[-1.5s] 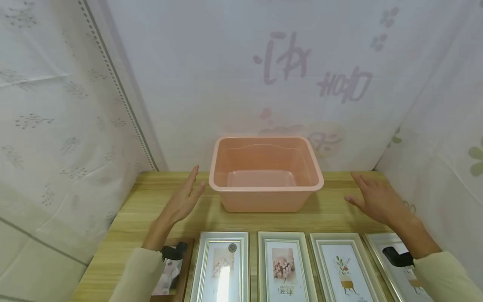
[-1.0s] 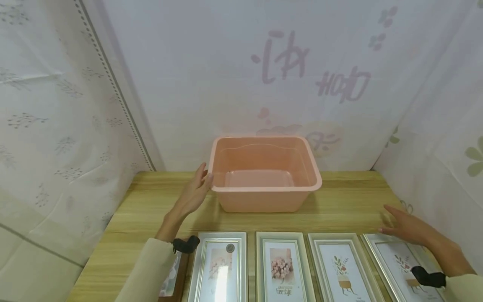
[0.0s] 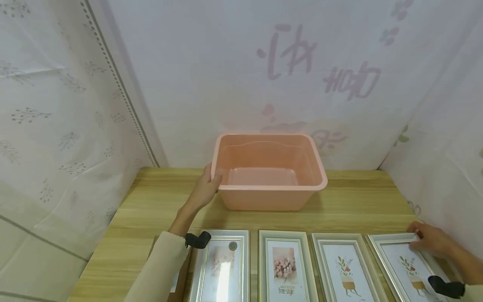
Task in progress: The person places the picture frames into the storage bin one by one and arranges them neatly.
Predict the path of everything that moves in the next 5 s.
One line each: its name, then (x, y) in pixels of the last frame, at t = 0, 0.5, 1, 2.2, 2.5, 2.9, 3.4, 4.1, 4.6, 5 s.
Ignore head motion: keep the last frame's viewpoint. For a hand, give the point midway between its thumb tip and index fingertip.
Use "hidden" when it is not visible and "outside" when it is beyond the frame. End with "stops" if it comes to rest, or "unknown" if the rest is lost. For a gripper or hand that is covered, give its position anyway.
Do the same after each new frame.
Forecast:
white picture frame with plant print: (412, 268) (412, 265) (413, 235) (376, 141) (356, 126) (320, 139) (308, 153) (300, 162) stops

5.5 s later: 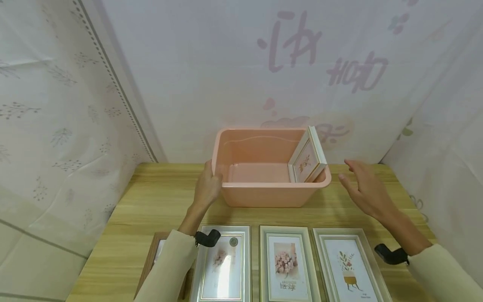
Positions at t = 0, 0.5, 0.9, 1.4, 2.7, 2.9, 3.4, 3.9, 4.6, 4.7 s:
cream picture frame with plant print: (348, 268) (348, 268) (348, 268) (350, 267) (357, 219) (353, 209) (334, 176) (319, 148) (306, 137) (305, 137)
right hand: (339, 169) (338, 216) (340, 235) (346, 236) (362, 185) (363, 175) (354, 143) (340, 120) (324, 115) (322, 117)

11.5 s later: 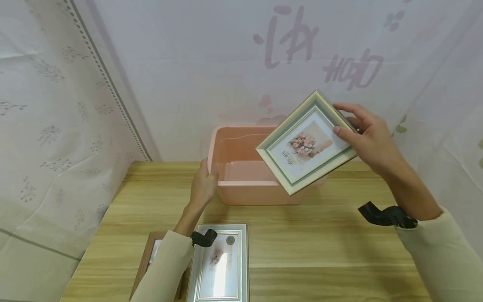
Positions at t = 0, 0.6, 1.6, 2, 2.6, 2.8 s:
blue-edged picture frame with bouquet print: (308, 143) (311, 130) (296, 145) (291, 149) (283, 155) (281, 156)
right hand: (330, 116) (334, 108) (308, 124) (301, 130) (286, 141) (282, 142)

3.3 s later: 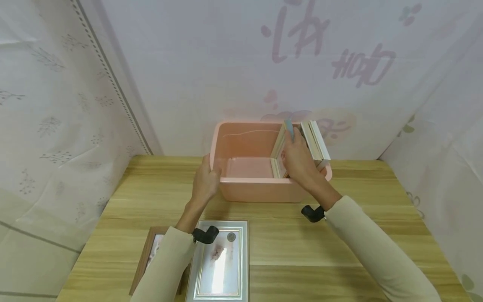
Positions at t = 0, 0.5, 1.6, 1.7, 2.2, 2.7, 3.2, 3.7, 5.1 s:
silver picture frame with round sticker: (220, 261) (220, 261) (220, 261) (220, 261) (220, 261) (220, 261) (220, 261) (221, 260) (251, 243)
right hand: (282, 140) (286, 141) (282, 149) (280, 152) (265, 186) (246, 204) (230, 221) (224, 229) (254, 219)

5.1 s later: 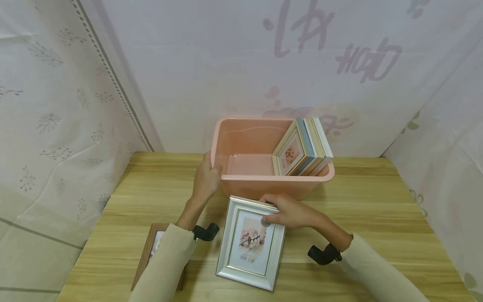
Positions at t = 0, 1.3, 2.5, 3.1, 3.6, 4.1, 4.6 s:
silver picture frame with round sticker: (252, 242) (283, 164) (289, 132) (280, 145) (276, 151) (282, 151) (284, 151)
right hand: (255, 217) (297, 134) (299, 111) (283, 128) (276, 135) (281, 139) (284, 144)

